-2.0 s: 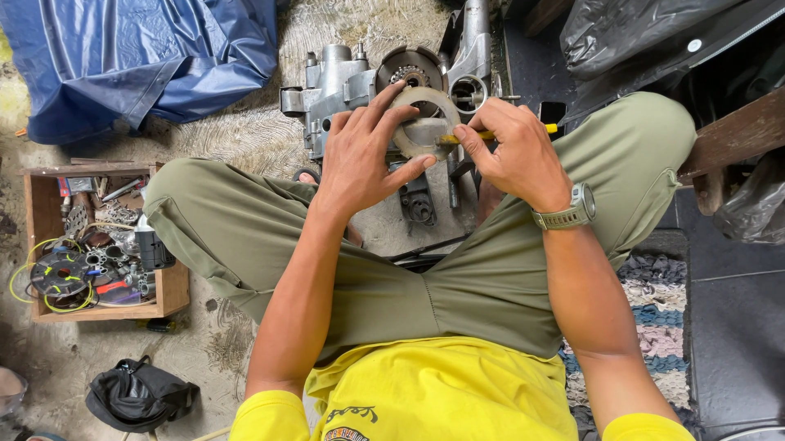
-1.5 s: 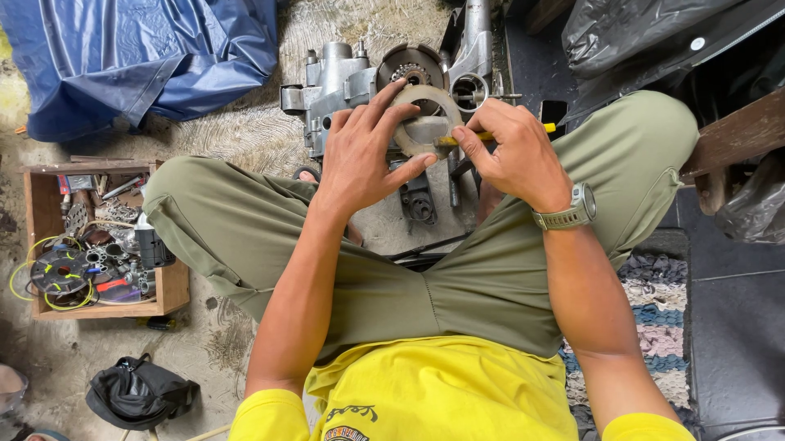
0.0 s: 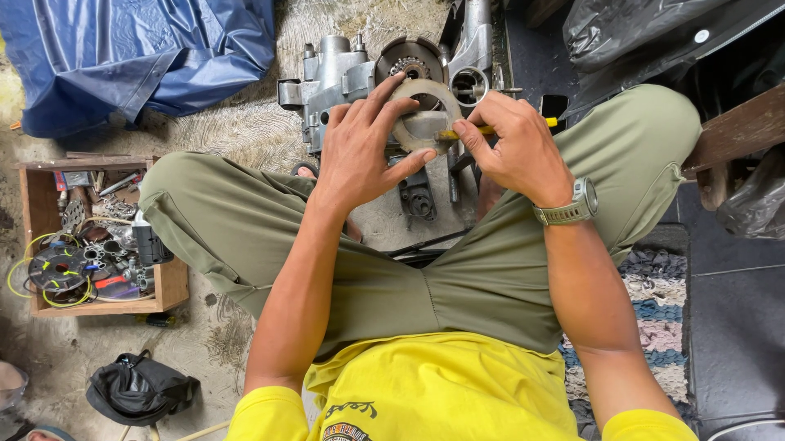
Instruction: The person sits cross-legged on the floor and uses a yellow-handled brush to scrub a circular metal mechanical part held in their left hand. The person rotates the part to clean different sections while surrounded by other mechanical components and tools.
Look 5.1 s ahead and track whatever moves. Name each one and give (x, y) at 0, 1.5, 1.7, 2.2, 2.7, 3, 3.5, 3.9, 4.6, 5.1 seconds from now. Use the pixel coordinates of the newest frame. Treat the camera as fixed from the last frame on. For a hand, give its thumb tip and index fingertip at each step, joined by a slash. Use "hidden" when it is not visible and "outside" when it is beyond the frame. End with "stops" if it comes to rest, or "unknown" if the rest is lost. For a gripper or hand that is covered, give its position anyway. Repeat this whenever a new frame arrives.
right hand: (457, 122)/(475, 134) (460, 118)/(479, 131) (460, 117)/(479, 130) (458, 118)/(478, 128) (458, 119)/(476, 125) (454, 123)/(469, 128) (453, 125)/(466, 129) (451, 133)/(460, 134) (453, 139)/(453, 131) (449, 135)/(446, 128)

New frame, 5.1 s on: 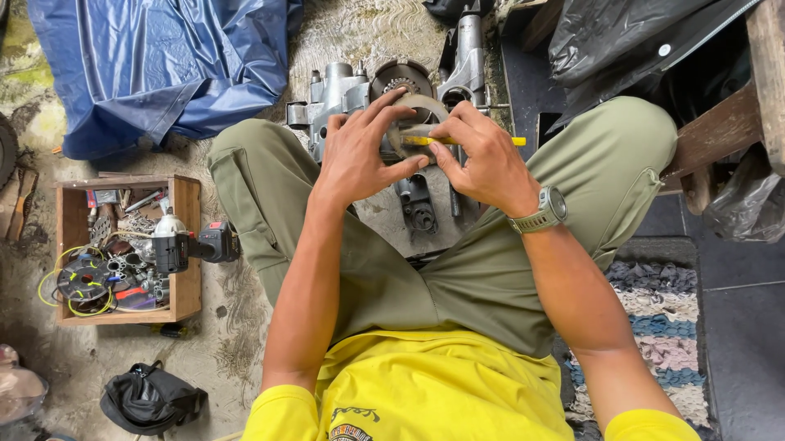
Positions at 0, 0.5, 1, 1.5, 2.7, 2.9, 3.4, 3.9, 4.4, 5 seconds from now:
yellow-handled brush tool: (462, 141) (456, 145) (456, 143) (454, 142) (452, 140) (450, 141) (442, 146) (436, 145) (442, 140) (440, 137)
left hand: (425, 163)/(412, 118) (424, 164)/(414, 116) (423, 169)/(410, 103) (422, 174)/(407, 99) (423, 175)/(409, 100) (420, 175)/(407, 98) (419, 176)/(407, 100) (417, 172)/(408, 98) stops
right hand: (434, 144)/(431, 138) (429, 147)/(424, 142) (428, 147)/(423, 142) (425, 146)/(422, 143) (420, 144)/(416, 141) (419, 145)/(413, 140) (414, 148)/(411, 144) (412, 145)/(409, 140) (416, 136)/(413, 131) (414, 139)/(408, 129)

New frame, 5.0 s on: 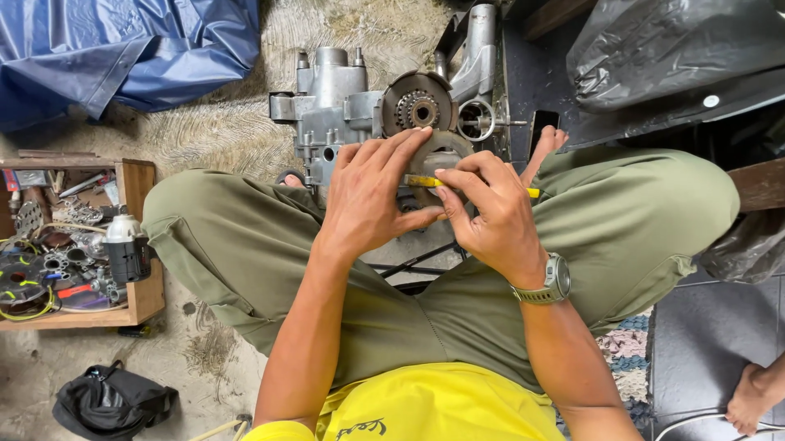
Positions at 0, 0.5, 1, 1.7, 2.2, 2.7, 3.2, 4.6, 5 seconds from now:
yellow-handled brush tool: (471, 186) (471, 187) (470, 188) (475, 187) (472, 187) (468, 189) (469, 192) (487, 178) (485, 173)
right hand: (439, 184)/(434, 173) (442, 183)/(436, 173) (443, 183)/(437, 175) (446, 182)/(440, 173) (445, 183)/(437, 173) (441, 186)/(434, 176) (440, 192)/(435, 182) (449, 175)/(450, 171) (441, 173)/(450, 172)

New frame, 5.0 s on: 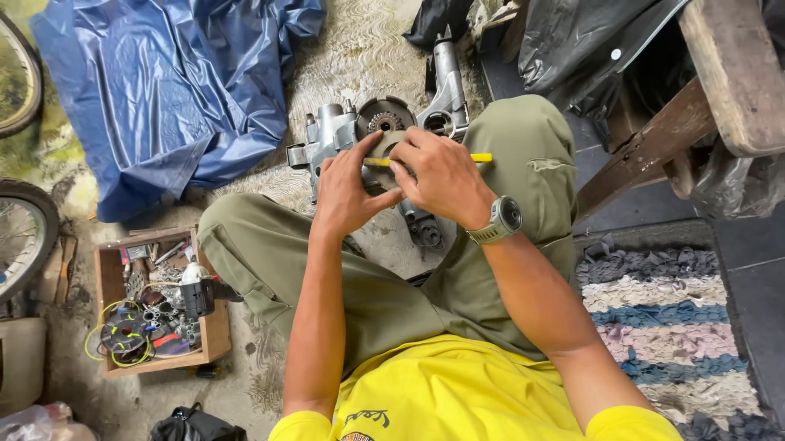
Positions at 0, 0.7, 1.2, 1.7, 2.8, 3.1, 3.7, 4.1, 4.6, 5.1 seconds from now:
yellow-handled brush tool: (427, 159) (429, 162) (433, 156) (434, 147) (430, 154) (438, 150) (446, 145) (441, 142) (431, 141) (445, 135)
left hand: (404, 196)/(378, 134) (402, 196)/(374, 128) (398, 196)/(368, 127) (399, 198)/(367, 128) (403, 207)/(372, 129) (407, 210)/(375, 134) (402, 213)/(375, 163) (402, 211)/(379, 171) stops
right hand: (390, 164)/(399, 164) (394, 164)/(398, 164) (397, 151)/(397, 148) (397, 149)/(397, 149) (395, 161)/(394, 158) (403, 155)/(403, 154) (409, 151)/(410, 148) (404, 148)/(406, 147) (395, 149)/(398, 148) (407, 142)/(411, 143)

